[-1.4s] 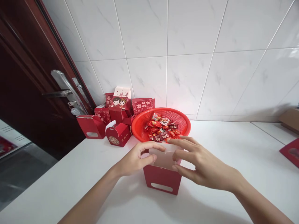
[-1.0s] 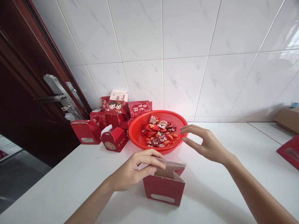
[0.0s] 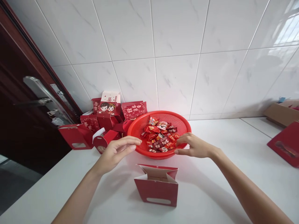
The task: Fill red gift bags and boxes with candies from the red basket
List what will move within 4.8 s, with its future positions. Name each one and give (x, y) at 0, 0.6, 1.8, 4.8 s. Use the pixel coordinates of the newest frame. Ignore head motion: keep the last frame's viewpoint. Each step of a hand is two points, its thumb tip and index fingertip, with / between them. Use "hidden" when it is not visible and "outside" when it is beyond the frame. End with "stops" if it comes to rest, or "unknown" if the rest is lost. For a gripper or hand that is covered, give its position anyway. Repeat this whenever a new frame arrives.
left hand: (137, 145)/(141, 145) (165, 156)/(171, 137) (158, 135)/(160, 123) unknown
right hand: (172, 152)/(181, 153) (174, 152)/(184, 152) (174, 153)/(183, 151) (181, 124)/(178, 126)

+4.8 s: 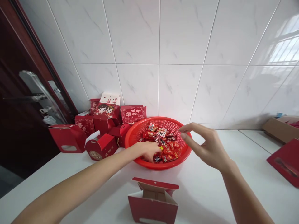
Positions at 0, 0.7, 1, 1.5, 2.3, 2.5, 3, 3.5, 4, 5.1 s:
right hand: (183, 134)/(180, 136) (168, 146)/(168, 148) (170, 146)/(168, 147) (171, 146)/(167, 142) (170, 146)/(168, 143) (170, 146)/(168, 144) (171, 146)/(168, 143) (168, 145)/(168, 144) (172, 142)/(173, 140) (167, 136)/(168, 131)

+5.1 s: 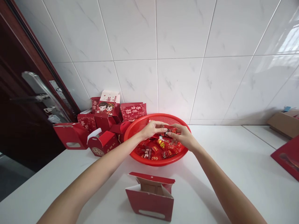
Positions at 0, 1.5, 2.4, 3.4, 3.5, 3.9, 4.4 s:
large red candy packet with cartoon print: hidden (162, 125) (163, 128) (162, 131) (162, 131) (166, 126) (163, 129)
left hand: (169, 131)/(170, 127) (158, 120)/(160, 119) (163, 120)/(160, 125) (153, 141)/(153, 137) (153, 141)/(153, 137) (156, 135)/(156, 132) (160, 127)/(159, 127)
right hand: (166, 133)/(167, 128) (170, 127)/(173, 125) (170, 128)/(172, 127) (168, 134)/(169, 132) (169, 133)/(170, 131) (170, 128)/(172, 128) (170, 128)/(171, 128)

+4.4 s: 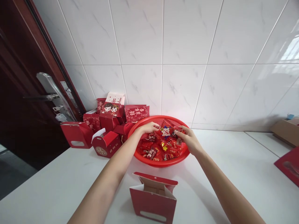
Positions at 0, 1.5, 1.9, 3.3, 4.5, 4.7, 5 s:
large red candy packet with cartoon print: (166, 131) (167, 144) stops
right hand: (173, 130)/(174, 131) (172, 134)/(171, 132) (174, 128)/(175, 131) (177, 125)/(179, 131) (181, 122)/(179, 127) stops

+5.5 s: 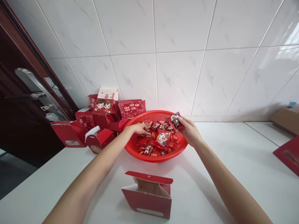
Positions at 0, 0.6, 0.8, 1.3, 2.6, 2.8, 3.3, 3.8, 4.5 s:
left hand: (147, 135)/(146, 135) (149, 128)/(152, 126) (152, 136)/(152, 132) (148, 128)/(153, 126) (146, 144)/(154, 142) (149, 153)/(154, 145) (152, 155)/(154, 150) (156, 153)/(159, 150) (158, 135)/(161, 129)

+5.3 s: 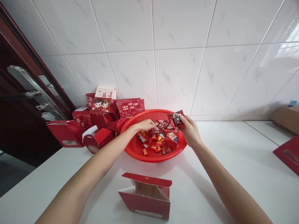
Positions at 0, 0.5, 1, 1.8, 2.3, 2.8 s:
left hand: (155, 129)/(151, 132) (156, 130)/(155, 131) (150, 117)/(151, 122) (146, 128)/(145, 129) (149, 122)/(152, 122) (161, 134)/(163, 134)

